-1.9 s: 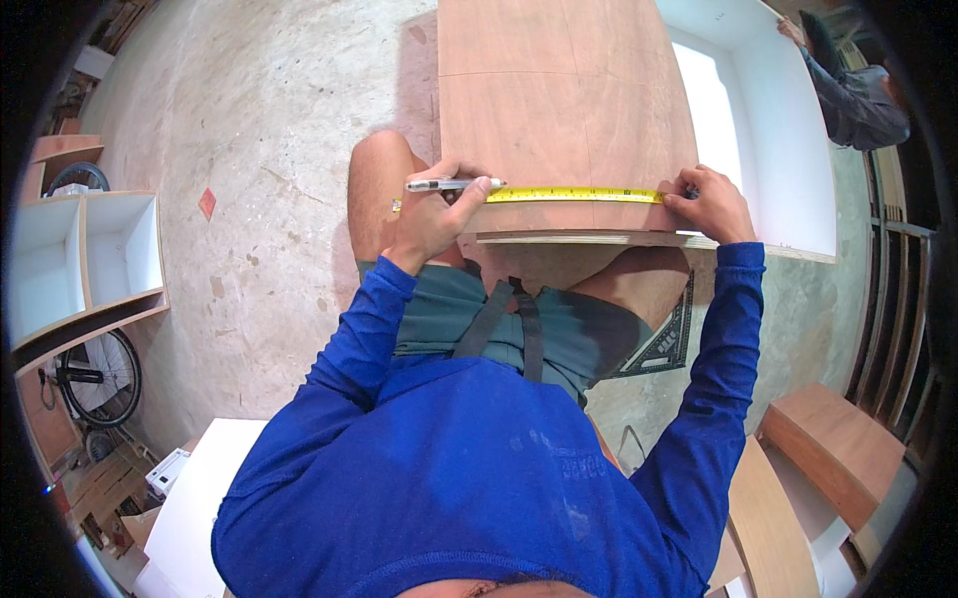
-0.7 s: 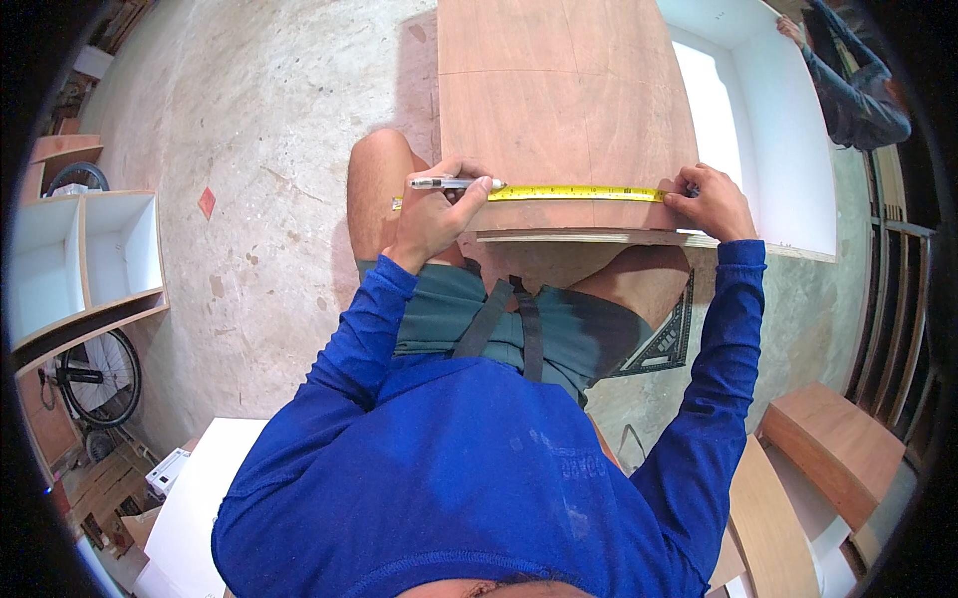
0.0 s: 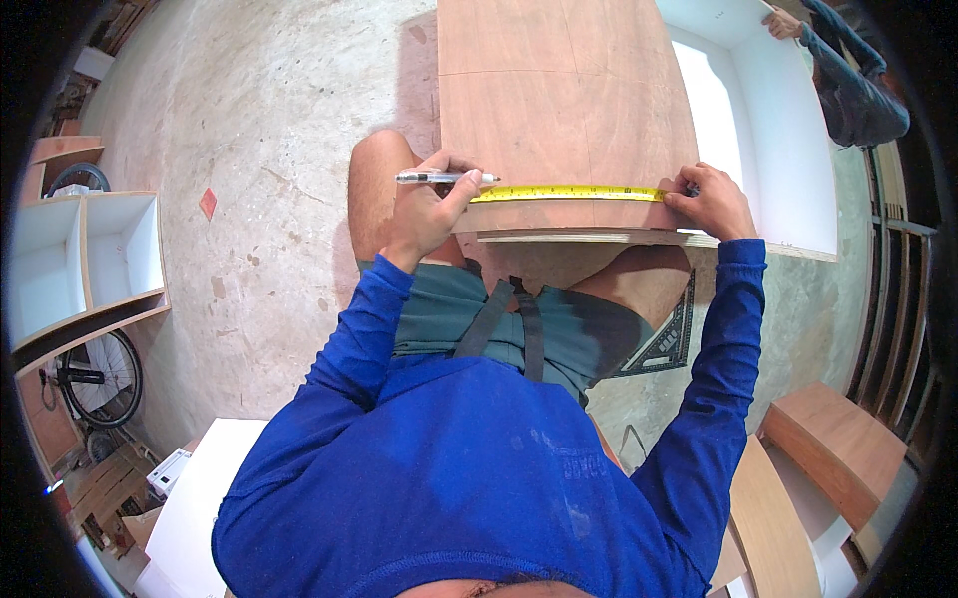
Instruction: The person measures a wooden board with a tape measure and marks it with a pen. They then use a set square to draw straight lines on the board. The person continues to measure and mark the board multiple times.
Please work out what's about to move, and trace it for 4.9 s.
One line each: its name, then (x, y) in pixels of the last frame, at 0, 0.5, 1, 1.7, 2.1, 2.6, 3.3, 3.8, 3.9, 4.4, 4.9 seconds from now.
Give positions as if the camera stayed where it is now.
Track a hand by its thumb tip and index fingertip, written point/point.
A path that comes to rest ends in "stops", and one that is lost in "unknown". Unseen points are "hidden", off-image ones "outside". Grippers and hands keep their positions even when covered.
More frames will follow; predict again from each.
left hand: (478, 172)/(477, 174) (474, 172)/(473, 172) (480, 177)/(477, 176) (484, 187)/(481, 186) (483, 181)/(480, 181) (474, 178)/(472, 181) (475, 178)/(473, 183) (475, 177)/(472, 182) (476, 176)/(472, 181) (463, 162)/(464, 157) (461, 157)/(464, 150)

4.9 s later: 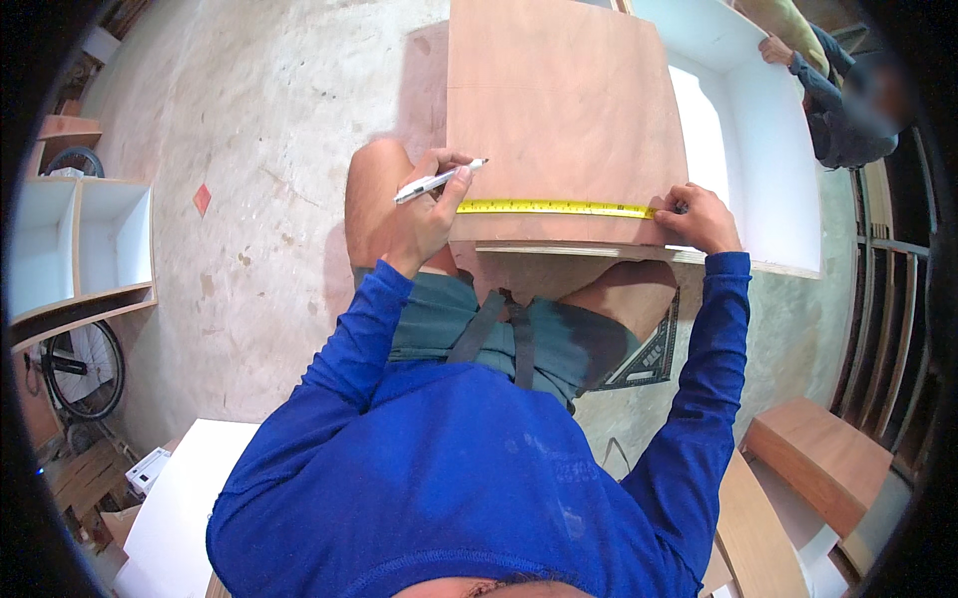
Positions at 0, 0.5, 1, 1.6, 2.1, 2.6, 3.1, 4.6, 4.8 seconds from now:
white and silver pen: (439, 181) (441, 180) (443, 181) (414, 184) (417, 201) (447, 228) (456, 204) (514, 194) (512, 191)
yellow tape measure: (558, 206) (557, 205) (558, 206) (558, 206) (556, 210) (575, 252) (578, 204) (559, 199) (556, 199)
left hand: (465, 169)/(468, 161) (466, 170)/(467, 163) (469, 170)/(469, 163) (433, 170)/(434, 149) (434, 181)/(429, 162) (474, 222)/(471, 196) (478, 203)/(475, 175) (527, 196)/(527, 168) (528, 195)/(526, 167)
right hand: (660, 217)/(673, 211) (658, 217)/(673, 211) (659, 216)/(674, 212) (659, 216)/(672, 209) (661, 221)/(673, 216) (676, 278)/(687, 274) (671, 215)/(687, 216) (638, 202)/(657, 204) (638, 200)/(656, 204)

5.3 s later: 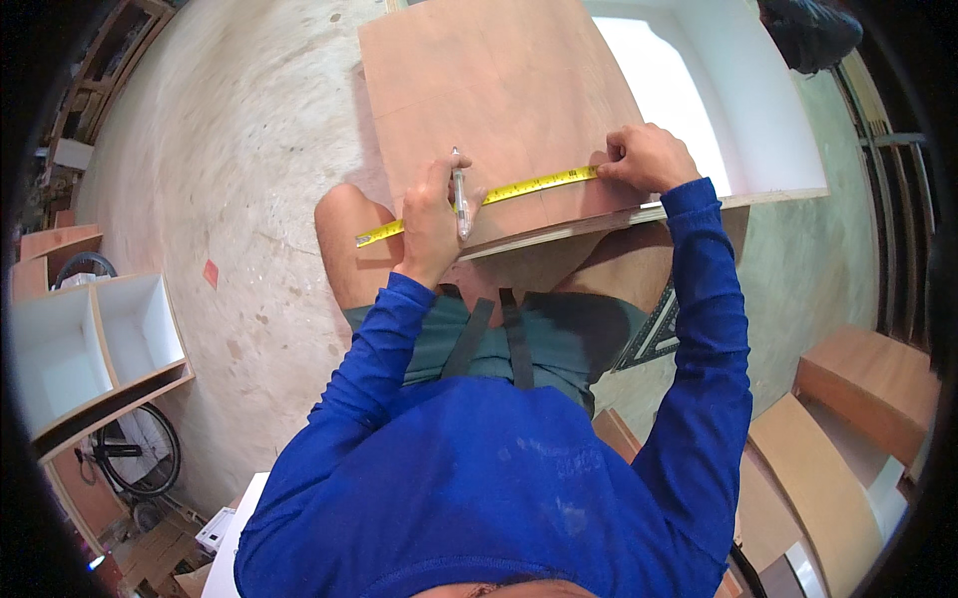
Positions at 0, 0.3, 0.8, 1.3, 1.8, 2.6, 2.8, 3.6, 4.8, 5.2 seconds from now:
white and silver pen: (460, 194) (456, 194) (455, 194) (455, 193) (455, 192) (454, 191) (451, 192) (445, 191) (571, 163) (571, 162)
yellow tape measure: (512, 190) (512, 190) (511, 189) (511, 188) (511, 188) (528, 184) (532, 181) (537, 176) (484, 188) (478, 193)
left hand: (481, 191)/(464, 163) (479, 190)/(463, 162) (479, 189)/(461, 162) (480, 189)/(461, 159) (481, 189)/(459, 159) (479, 189)/(458, 160) (477, 188)/(457, 160) (473, 183)/(454, 160) (601, 157)/(594, 155) (600, 158)/(594, 152)
right hand: (605, 171)/(618, 162) (603, 170)/(614, 159) (602, 170)/(616, 159) (602, 172)/(618, 160) (603, 171)/(619, 159) (638, 162)/(652, 154) (644, 160)/(657, 150) (637, 160)/(650, 146) (628, 162)/(643, 146) (627, 165)/(643, 156)

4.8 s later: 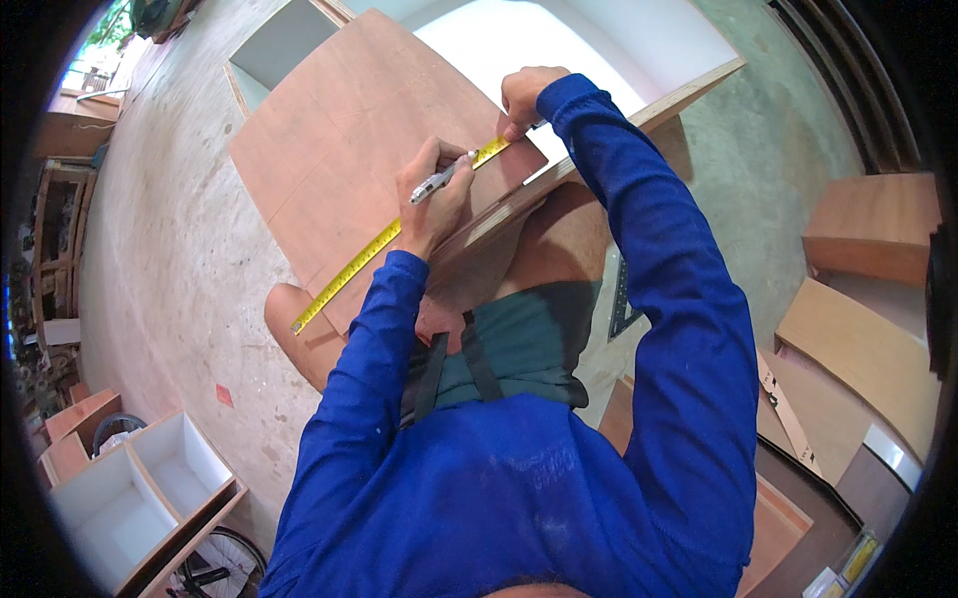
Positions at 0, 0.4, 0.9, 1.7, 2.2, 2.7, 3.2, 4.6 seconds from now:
white and silver pen: (442, 178) (440, 177) (431, 178) (435, 177) (436, 175) (433, 168) (295, 251) (227, 315)
yellow tape measure: (389, 235) (384, 240) (388, 238) (391, 235) (392, 235) (391, 237) (428, 228) (574, 350)
black triangular set square: (623, 303) (623, 303) (623, 303) (623, 303) (623, 303) (623, 303) (623, 303) (638, 259)
left hand: (466, 157)/(462, 157) (464, 158)/(460, 154) (465, 159)/(459, 163) (468, 159)/(462, 161) (469, 158)/(462, 161) (462, 154)/(455, 157) (312, 223)/(306, 211) (227, 285)/(229, 270)
right hand: (510, 141)/(520, 118) (509, 145)/(524, 127) (513, 147)/(521, 128) (516, 146)/(519, 130) (516, 147)/(512, 135) (515, 149)/(520, 135) (553, 145)/(568, 131) (610, 309)/(623, 316)

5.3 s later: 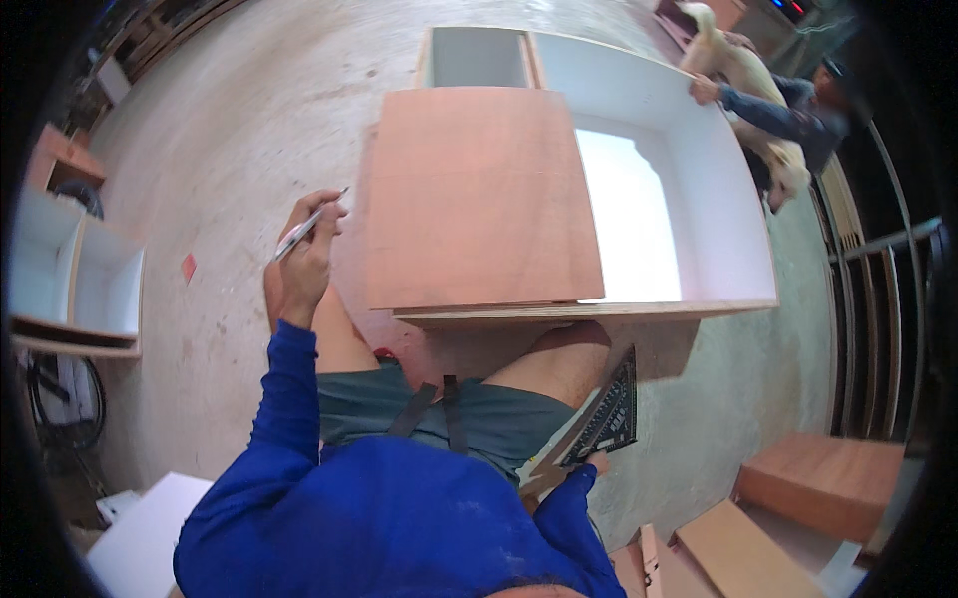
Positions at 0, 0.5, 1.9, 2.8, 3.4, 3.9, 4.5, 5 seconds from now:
white and silver pen: (307, 227) (323, 217) (356, 234) (371, 248) (373, 244) (373, 243) (372, 242) (384, 238)
black triangular set square: (608, 417) (665, 474) (486, 251) (480, 249) (482, 246) (483, 247) (485, 248) (475, 247)
left hand: (330, 205)/(336, 196) (343, 196)/(351, 189) (372, 212)/(368, 204) (392, 228)/(383, 219) (393, 227)/(383, 218) (392, 226)/(383, 218) (393, 225)/(383, 216) (424, 245)/(381, 212)
right hand: (606, 447)/(601, 449) (677, 461)/(674, 467) (545, 324)/(533, 315) (540, 326)/(529, 318) (540, 316)/(534, 311) (541, 316)/(535, 311) (549, 318)/(545, 311) (550, 316)/(547, 312)

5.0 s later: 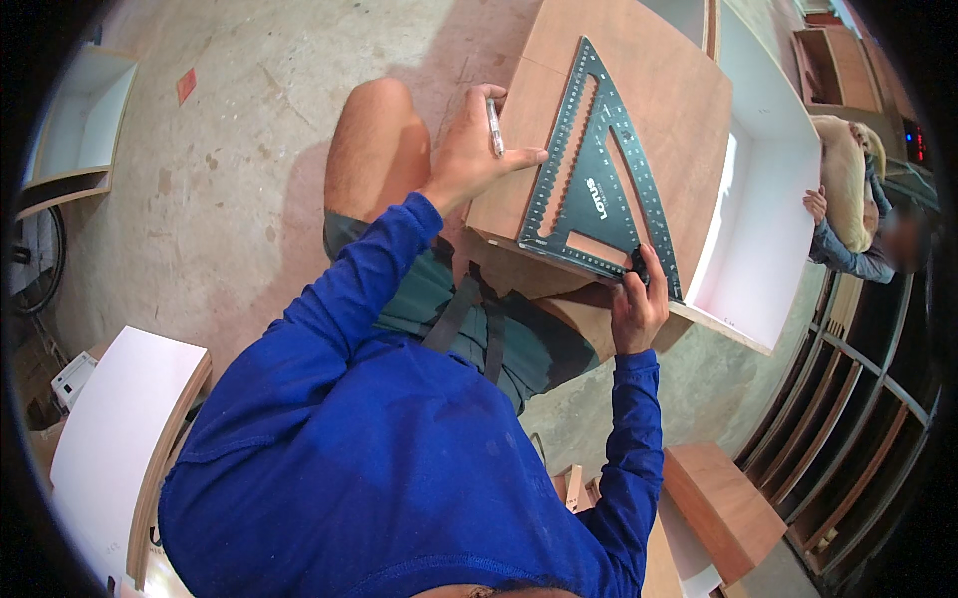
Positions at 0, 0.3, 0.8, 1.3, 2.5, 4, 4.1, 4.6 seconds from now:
white and silver pen: (494, 124) (494, 126) (494, 126) (494, 127) (495, 127) (451, 97) (450, 78) (522, 73)
left hand: (544, 157)/(498, 90) (546, 157)/(497, 90) (545, 157)/(498, 89) (547, 157)/(503, 94) (549, 158)/(503, 94) (491, 90)/(469, 64) (475, 71)/(460, 49) (551, 73)/(546, 65)
right hand: (623, 280)/(626, 278) (627, 279)/(627, 278) (627, 281)/(628, 279) (613, 276)/(637, 270) (628, 285)/(652, 272) (629, 288)/(648, 234) stops

